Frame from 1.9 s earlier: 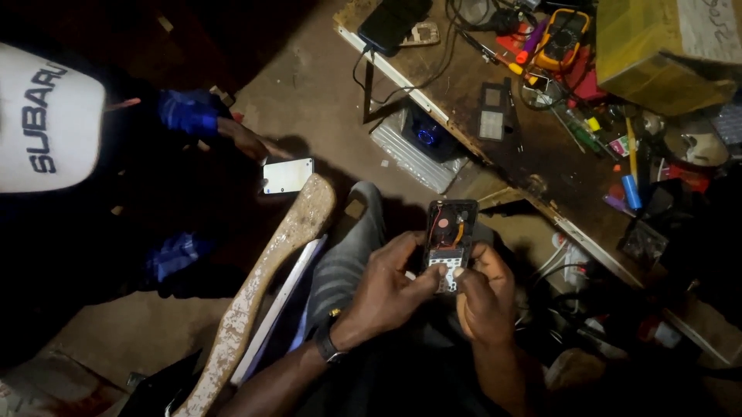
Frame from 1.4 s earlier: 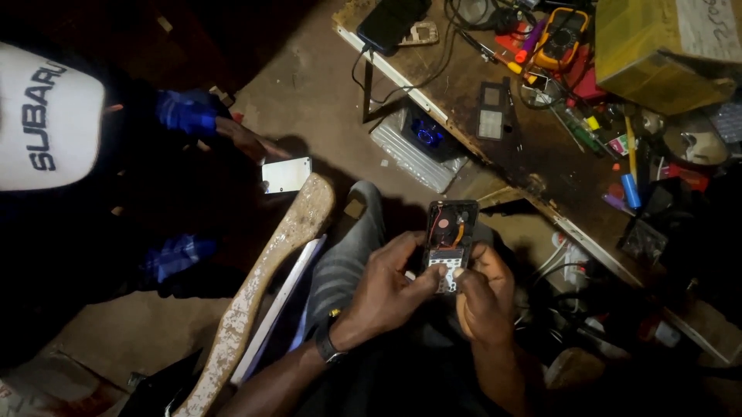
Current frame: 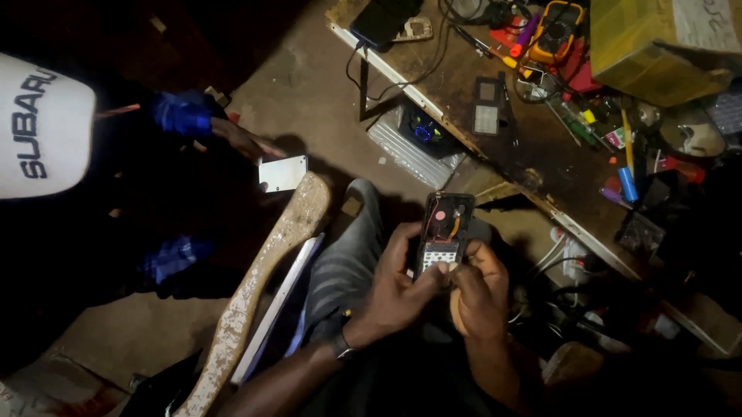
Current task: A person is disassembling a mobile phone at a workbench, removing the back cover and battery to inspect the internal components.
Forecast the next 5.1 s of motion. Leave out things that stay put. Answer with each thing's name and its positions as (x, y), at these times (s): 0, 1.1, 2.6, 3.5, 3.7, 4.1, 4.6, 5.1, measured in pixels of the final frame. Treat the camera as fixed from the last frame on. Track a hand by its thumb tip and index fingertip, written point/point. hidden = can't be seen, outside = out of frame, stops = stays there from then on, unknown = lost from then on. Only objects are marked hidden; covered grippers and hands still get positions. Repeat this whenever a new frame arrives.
black keypad phone with covers off: (444, 242) (435, 243) (433, 242) (430, 237) (430, 237) (439, 245) (439, 250) (407, 230)
left hand: (442, 260)/(434, 227) (435, 254)/(426, 236) (434, 253)/(426, 235) (430, 255)/(429, 229) (427, 258)/(426, 233) (437, 266)/(432, 244) (410, 248)/(429, 248) (378, 229)/(398, 229)
right hand: (444, 265)/(447, 258) (438, 262)/(438, 257) (437, 260)/(437, 258) (447, 273)/(442, 252) (442, 273)/(438, 253) (440, 267)/(443, 251) (442, 271)/(446, 263) (411, 252)/(412, 227)

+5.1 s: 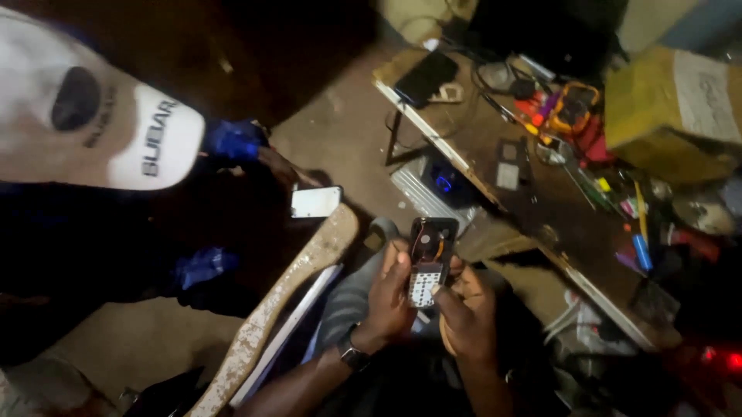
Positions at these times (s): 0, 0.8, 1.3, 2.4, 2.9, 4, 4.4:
black keypad phone with covers off: (430, 263) (438, 256) (441, 258) (446, 263) (448, 262) (446, 262) (453, 266)
left hand: (404, 257)/(422, 261) (405, 243)/(428, 244) (413, 246)/(439, 254) (415, 251)/(441, 258) (418, 252)/(443, 256) (418, 250)/(440, 257) (425, 251)/(447, 258)
right hand: (431, 285)/(434, 262) (435, 279)/(444, 263) (438, 282)/(447, 267) (443, 285)/(450, 274) (444, 288)/(452, 274) (443, 289)/(449, 273) (448, 290)/(456, 275)

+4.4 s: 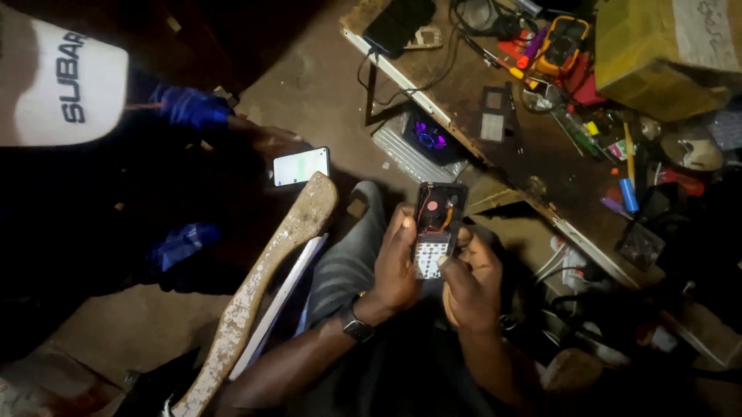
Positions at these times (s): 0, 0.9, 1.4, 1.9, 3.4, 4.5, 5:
black keypad phone with covers off: (437, 232) (457, 241) (458, 245) (465, 260) (465, 259) (471, 248) (473, 252)
left hand: (407, 219)/(430, 225) (432, 230)/(456, 238) (431, 228)/(458, 245) (438, 246)/(462, 262) (435, 243)/(462, 257) (443, 232)/(465, 248) (446, 235)/(467, 249)
right hand: (433, 257)/(441, 240) (449, 265)/(461, 249) (452, 269)/(461, 252) (469, 293)/(468, 266) (470, 293)/(465, 267) (476, 281)/(471, 262) (477, 281)/(472, 261)

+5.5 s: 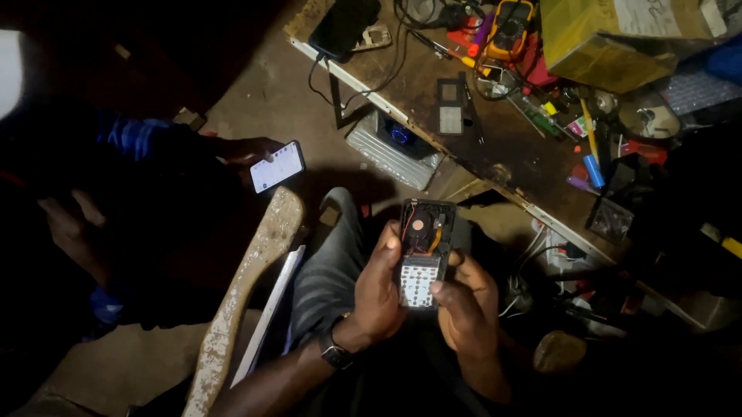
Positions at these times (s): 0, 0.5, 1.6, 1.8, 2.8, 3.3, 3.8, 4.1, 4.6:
black keypad phone with covers off: (423, 255) (420, 252) (418, 247) (418, 248) (424, 248) (402, 254) (399, 255) stops
left hand: (392, 241)/(413, 252) (391, 237)/(416, 242) (392, 233)/(421, 236) (390, 232)/(415, 238) (397, 232)/(420, 242) (409, 230)/(404, 213) (404, 225)/(403, 215) (402, 225)/(400, 223) (400, 228)/(399, 217)
right hand: (435, 284)/(426, 263) (432, 281)/(427, 265) (430, 275)/(421, 256) (430, 276)/(424, 256) (431, 271)/(425, 247) (413, 276)/(409, 259) (409, 277)/(408, 263) stops

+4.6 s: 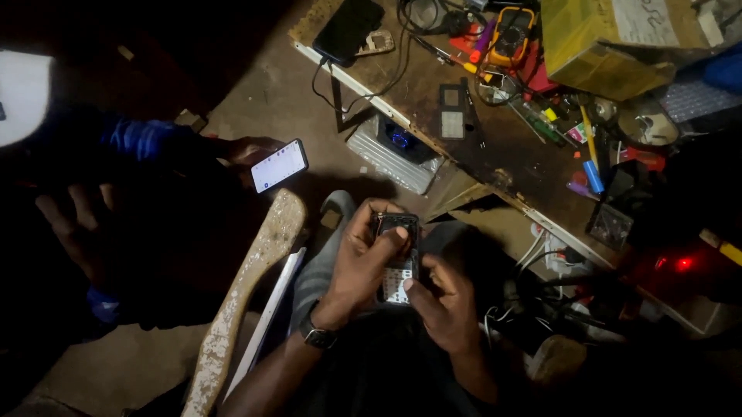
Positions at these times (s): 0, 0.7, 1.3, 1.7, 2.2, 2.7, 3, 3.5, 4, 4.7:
black keypad phone with covers off: (398, 259) (397, 259) (397, 259) (394, 261) (396, 261) (409, 233) (403, 237) (407, 241) (387, 225) (383, 181)
black phone battery with green stripe: hidden hidden hidden hidden hidden hidden (401, 254) (406, 260) (433, 192) (429, 92)
left hand: (404, 230)/(402, 219) (403, 228)/(399, 220) (402, 232)/(402, 219) (404, 232)/(400, 225) (395, 234)/(401, 220) (414, 239)/(406, 191) (386, 227)/(411, 228) (391, 225)/(426, 234) (375, 209)/(406, 235) (362, 159)/(407, 169)
right hand: (407, 282)/(405, 267) (405, 282)/(404, 269) (406, 281)/(405, 267) (404, 283)/(403, 268) (406, 282)/(404, 268) (414, 276)/(415, 238) (419, 262)/(417, 246) (406, 265)/(416, 242) (434, 192)/(440, 177) (447, 90)/(448, 92)

